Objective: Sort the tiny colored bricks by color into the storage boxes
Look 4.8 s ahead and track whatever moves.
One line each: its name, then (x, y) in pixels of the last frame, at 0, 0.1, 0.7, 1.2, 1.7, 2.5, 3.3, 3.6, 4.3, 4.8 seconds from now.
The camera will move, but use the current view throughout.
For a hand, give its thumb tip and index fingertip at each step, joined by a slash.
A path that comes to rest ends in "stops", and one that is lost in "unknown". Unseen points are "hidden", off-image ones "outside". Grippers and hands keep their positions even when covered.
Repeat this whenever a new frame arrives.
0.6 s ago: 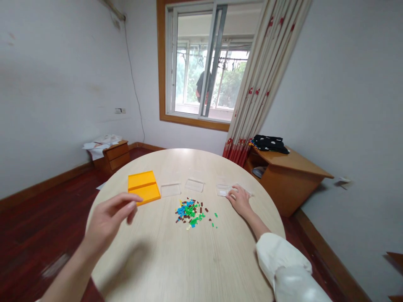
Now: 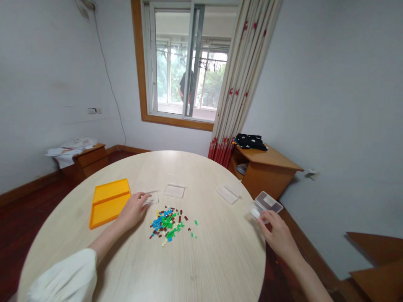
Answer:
clear plastic box: (228, 195) (228, 195) (228, 195) (201, 193) (197, 192) stops
clear plastic box with white label: (265, 206) (264, 207) (246, 200) (218, 193) (214, 192) (212, 193) (214, 197) stops
pile of tiny multicolored bricks: (167, 224) (167, 224) (167, 224) (167, 224) (167, 224) (167, 224) (167, 224) (169, 222) (170, 215) (169, 217)
left hand: (147, 203)/(151, 197) (149, 202)/(153, 196) (156, 199)/(158, 192) (161, 198)/(164, 190) (164, 199)/(161, 202) (133, 209)/(132, 197) (158, 252)/(153, 216) (167, 263)/(161, 220) (169, 224)/(161, 209) (151, 236)/(134, 217)
right hand: (256, 216)/(257, 221) (257, 219)/(258, 224) (231, 204)/(231, 200) (208, 200)/(209, 200) (205, 199)/(205, 199) (203, 199)/(203, 197) (193, 224)/(196, 204) (173, 258)/(173, 225) (176, 218)/(179, 205) (187, 233)/(199, 212)

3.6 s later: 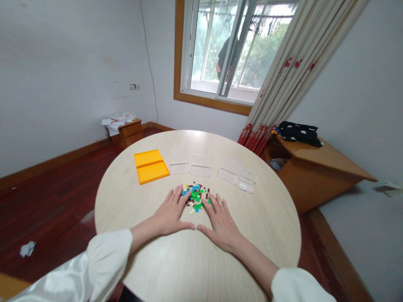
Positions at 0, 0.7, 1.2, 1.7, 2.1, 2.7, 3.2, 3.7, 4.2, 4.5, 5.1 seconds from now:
pile of tiny multicolored bricks: (196, 196) (197, 190) (197, 192) (197, 192) (197, 193) (189, 187) stops
left hand: (193, 229)/(190, 192) (196, 198)/(190, 183) (181, 203)/(167, 184) (182, 209)/(168, 189) (183, 189)/(184, 191) (179, 177)/(180, 176) (185, 186)/(188, 186) (187, 187)/(192, 189) (183, 183)/(190, 181) (185, 184)/(190, 186) (187, 185)/(192, 186)
right hand: (199, 227)/(201, 200) (203, 194)/(206, 184) (213, 210)/(226, 194) (209, 211)/(224, 196) (205, 205)/(214, 188) (191, 189)/(188, 184) (200, 189)/(190, 184) (203, 187)/(194, 186) (196, 187)/(190, 181) (199, 186)/(191, 183) (202, 187)/(193, 184)

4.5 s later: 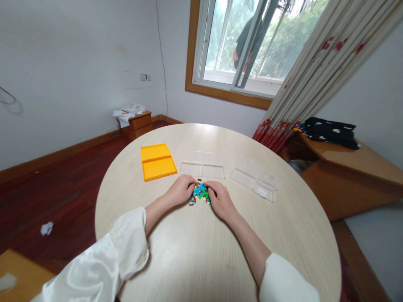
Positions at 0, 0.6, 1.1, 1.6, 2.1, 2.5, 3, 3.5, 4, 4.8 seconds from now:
handful of green bricks: hidden hidden hidden hidden hidden (209, 189) (205, 190) (202, 190) (199, 191) (192, 187)
left hand: (193, 184)/(199, 187) (196, 185)/(201, 187) (196, 183)/(200, 183) (198, 180)/(197, 181) (199, 180)/(197, 184) (201, 186)/(207, 189) (199, 185)/(202, 185) (198, 183)/(200, 186) (200, 188)/(207, 190) (198, 186)/(199, 183)
right hand: (209, 188)/(201, 184) (213, 189)/(202, 184) (206, 194)/(204, 191) (207, 194)/(207, 198) (206, 196)/(206, 198) (211, 187)/(207, 186) (212, 197)/(210, 194) (213, 196)/(211, 196) (210, 189)/(205, 183) (216, 196)/(213, 194)

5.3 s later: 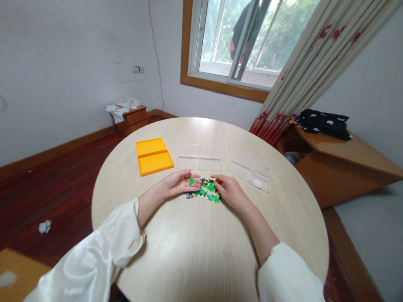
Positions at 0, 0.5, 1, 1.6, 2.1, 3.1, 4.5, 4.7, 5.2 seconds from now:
handful of green bricks: (191, 181) (193, 180) (193, 181) (195, 182) (192, 182) (189, 176) (160, 151) (157, 149) (157, 154)
left hand: (192, 171)/(200, 176) (193, 169)/(201, 177) (193, 169)/(202, 178) (195, 174)/(202, 179) (197, 179)/(199, 178) (194, 172)/(195, 175) (165, 149)/(168, 149) (158, 151)/(162, 149) (162, 155)/(165, 154)
right hand: (216, 182)/(209, 177) (212, 189)/(210, 186) (213, 188)/(211, 187) (213, 188)/(211, 187) (215, 184)/(210, 180) (212, 181)/(210, 183) (207, 181)/(199, 179) (202, 183)/(194, 180) (202, 184)/(195, 180)

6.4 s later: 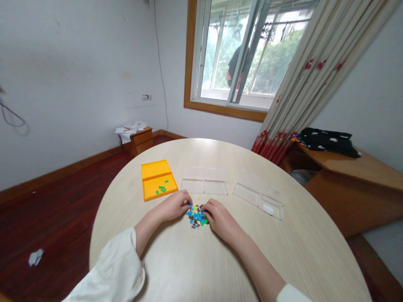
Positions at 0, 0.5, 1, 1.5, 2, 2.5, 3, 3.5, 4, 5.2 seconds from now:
small blue bricks: hidden hidden (211, 196) (203, 200) (200, 201) (197, 197) (199, 180) (195, 184) stops
left hand: (187, 207)/(192, 209) (190, 201)/(195, 199) (202, 203)/(199, 200) (204, 203)/(201, 201) (201, 201)/(200, 201) (199, 198)/(197, 197) (185, 183)/(185, 184) (185, 185)/(184, 185) stops
right hand: (205, 212)/(199, 214) (207, 209)/(204, 213) (211, 195)/(210, 189) (203, 199)/(204, 199) (197, 200)/(200, 200) (195, 197)/(198, 196) (199, 182)/(196, 177) (211, 203)/(209, 207) (211, 209)/(208, 212) (193, 215)/(187, 219)

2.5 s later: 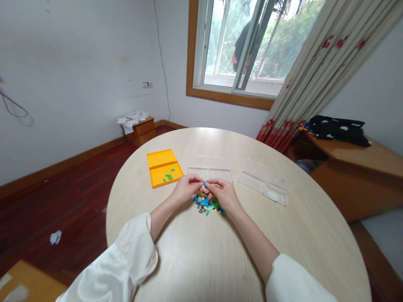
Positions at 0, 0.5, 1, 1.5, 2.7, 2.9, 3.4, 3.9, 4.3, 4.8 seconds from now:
small blue bricks: (205, 184) (207, 168) (202, 171) stops
pinch of blue bricks: hidden hidden hidden hidden (196, 200) (195, 199) (193, 200) (192, 199) (192, 199) (198, 174)
left hand: (207, 184)/(204, 184) (193, 170)/(192, 171) (192, 172)/(192, 173) (194, 174)/(193, 174) (191, 174)/(191, 174) (191, 174)/(191, 174) (190, 174)/(191, 174) (190, 174)/(191, 174) stops
right hand: (204, 184)/(206, 183) (206, 169)/(203, 165) (218, 190)/(217, 193) (218, 195)/(215, 198) (201, 201)/(195, 205) (200, 200)/(192, 202) (198, 203)/(192, 202) (196, 200)/(190, 204) (195, 199)/(193, 203) (205, 171)/(200, 164)

